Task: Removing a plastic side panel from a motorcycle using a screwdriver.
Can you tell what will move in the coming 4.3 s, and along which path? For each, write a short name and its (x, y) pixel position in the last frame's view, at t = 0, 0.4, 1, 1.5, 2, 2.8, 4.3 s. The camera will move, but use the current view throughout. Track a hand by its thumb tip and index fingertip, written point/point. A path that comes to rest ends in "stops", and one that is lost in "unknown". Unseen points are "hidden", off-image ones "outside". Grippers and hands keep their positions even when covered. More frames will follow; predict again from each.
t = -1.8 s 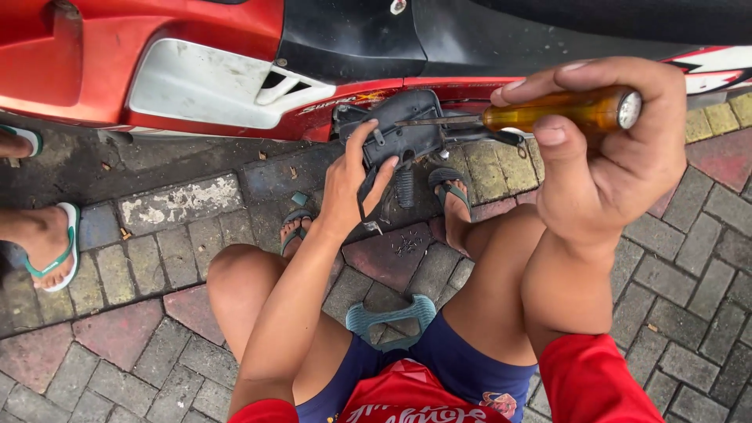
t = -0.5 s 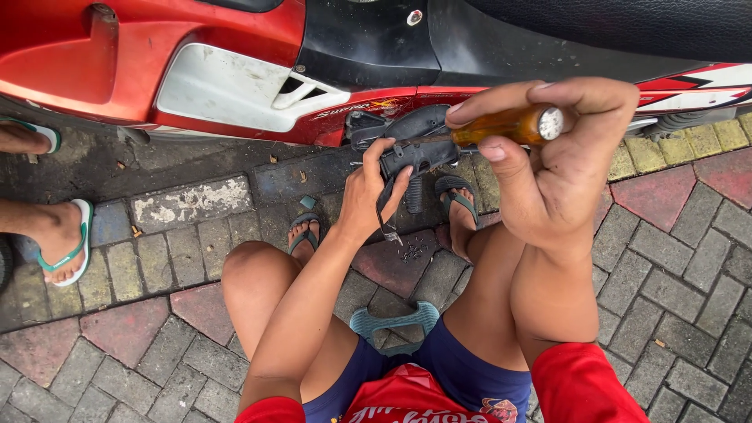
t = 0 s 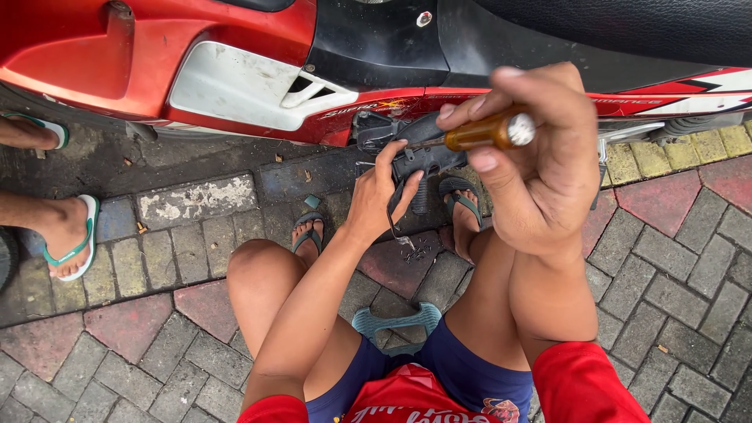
amber-handled screwdriver: (482, 133) (523, 163) (545, 175) (507, 134) (497, 137) (501, 120) (497, 122)
right hand: (485, 149)/(505, 81) (516, 177)/(530, 150) (515, 162)/(511, 153) (533, 132)/(576, 111) (521, 149)/(556, 110) (549, 123)/(512, 92) (543, 129)/(505, 94)

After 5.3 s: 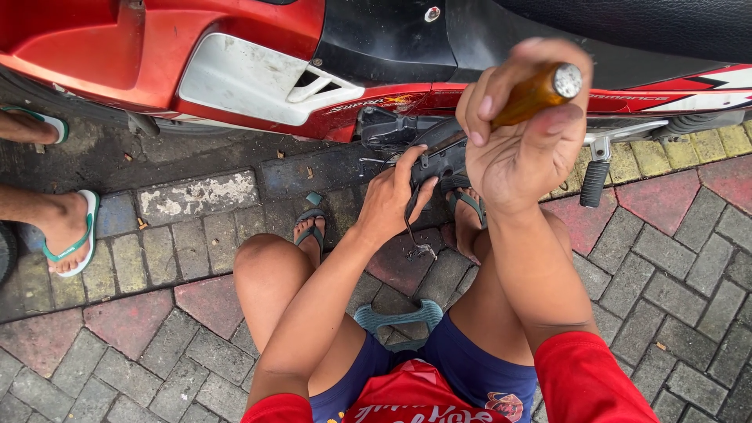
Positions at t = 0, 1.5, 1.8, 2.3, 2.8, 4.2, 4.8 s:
amber-handled screwdriver: (526, 100) (577, 114) (566, 115) (560, 122) (518, 137) (497, 147) (520, 136)
right hand: (561, 109)/(526, 56) (658, 132)/(585, 89) (632, 134)/(567, 93) (625, 139)/(564, 101) (571, 147)/(514, 97) (534, 170)/(531, 123) (537, 153)/(572, 117)

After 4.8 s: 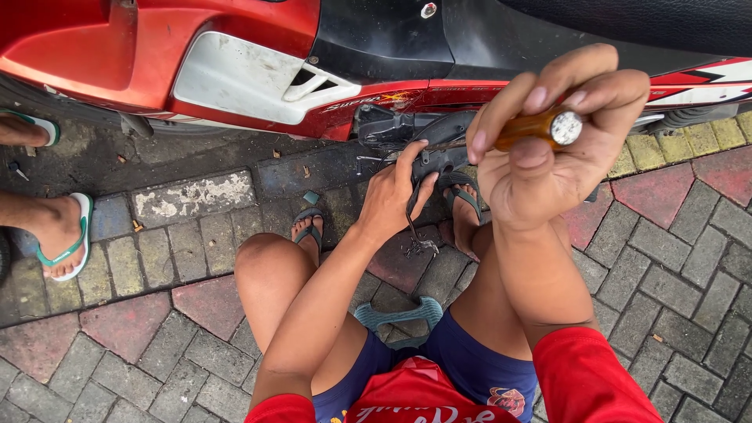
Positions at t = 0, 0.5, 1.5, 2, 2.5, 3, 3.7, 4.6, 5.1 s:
amber-handled screwdriver: (523, 132) (515, 123) (546, 122) (596, 104) (579, 109) (553, 139) (567, 131) (569, 116) (523, 133)
black plastic cover: (444, 148) (443, 149) (455, 152) (460, 155) (460, 154) (457, 154) stops
right hand: (540, 148)/(574, 112) (553, 132)/(532, 94) (626, 125)/(553, 91) (687, 110)/(610, 70) (664, 115)/(585, 75) (594, 160)/(569, 113) (576, 139)/(592, 116) (601, 126)/(612, 91) (598, 111)/(522, 102)

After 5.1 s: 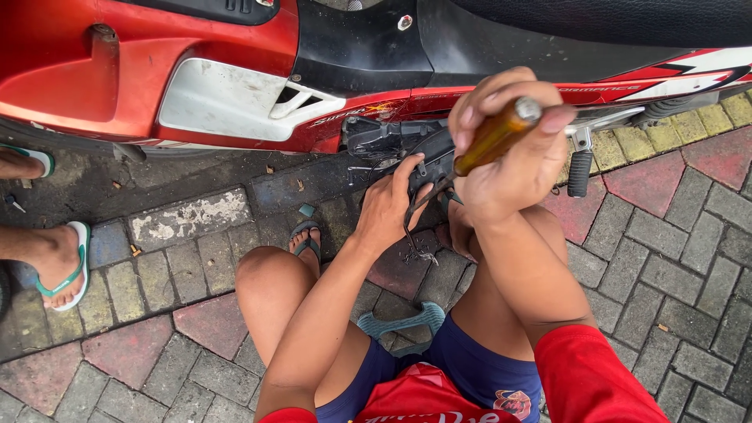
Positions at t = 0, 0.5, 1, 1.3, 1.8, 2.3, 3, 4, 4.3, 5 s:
amber-handled screwdriver: (490, 140) (550, 152) (542, 152) (538, 152) (539, 153) (523, 160) (527, 157) (513, 158) (502, 163) (511, 131)
right hand: (556, 115)/(487, 110) (606, 158)/(594, 122) (585, 155)/(574, 127) (585, 158)/(570, 127) (579, 155)/(569, 132) (566, 163)/(559, 137) (576, 143)/(567, 133) (554, 186)/(533, 131) (539, 190)/(524, 146) (552, 155)/(538, 81)

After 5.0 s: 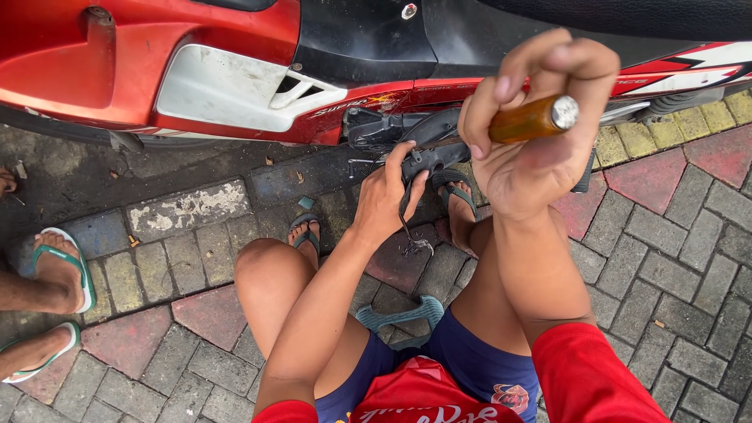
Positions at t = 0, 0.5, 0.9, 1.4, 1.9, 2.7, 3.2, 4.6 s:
amber-handled screwdriver: (519, 122) (505, 115) (527, 116) (512, 96) (500, 113) (552, 120) (537, 140) (538, 113)
right hand: (563, 148)/(549, 70) (545, 124)/(535, 85) (567, 157)/(562, 91) (570, 97)/(529, 66) (540, 109)/(535, 94) (623, 135)/(565, 96) (604, 188)/(573, 111) (587, 97)/(571, 63)

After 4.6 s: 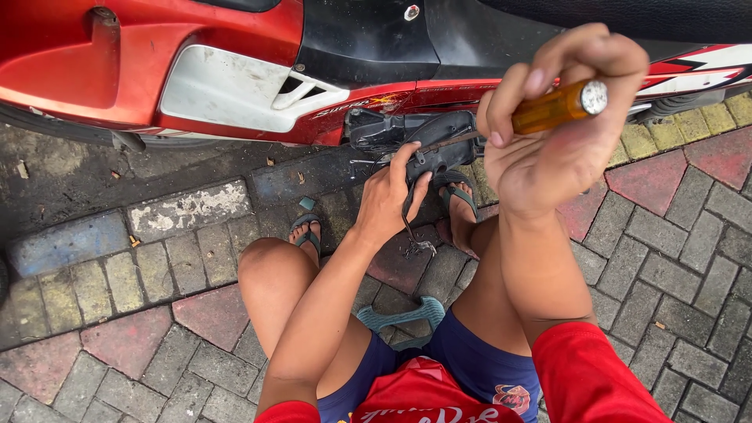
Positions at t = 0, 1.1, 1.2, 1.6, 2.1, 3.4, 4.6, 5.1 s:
amber-handled screwdriver: (543, 113) (542, 117) (541, 123) (538, 113) (530, 113) (587, 102) (420, 141) (418, 146)
black plastic cover: (441, 146) (443, 147) (442, 148) (443, 147) (443, 148) (443, 146) (436, 120) (439, 119)
left hand: (427, 176)/(417, 147) (430, 176)/(420, 146) (430, 176)/(419, 146) (430, 176)/(420, 147) (431, 175)/(422, 145) (429, 176)/(415, 139) (415, 170)/(394, 121) (417, 170)/(397, 119)
right hand: (592, 97)/(576, 64) (568, 133)/(563, 80) (566, 135)/(580, 101) (598, 130)/(552, 78) (587, 126)/(531, 84) (528, 86)/(560, 74) (419, 146)/(423, 138) (419, 152)/(422, 139)

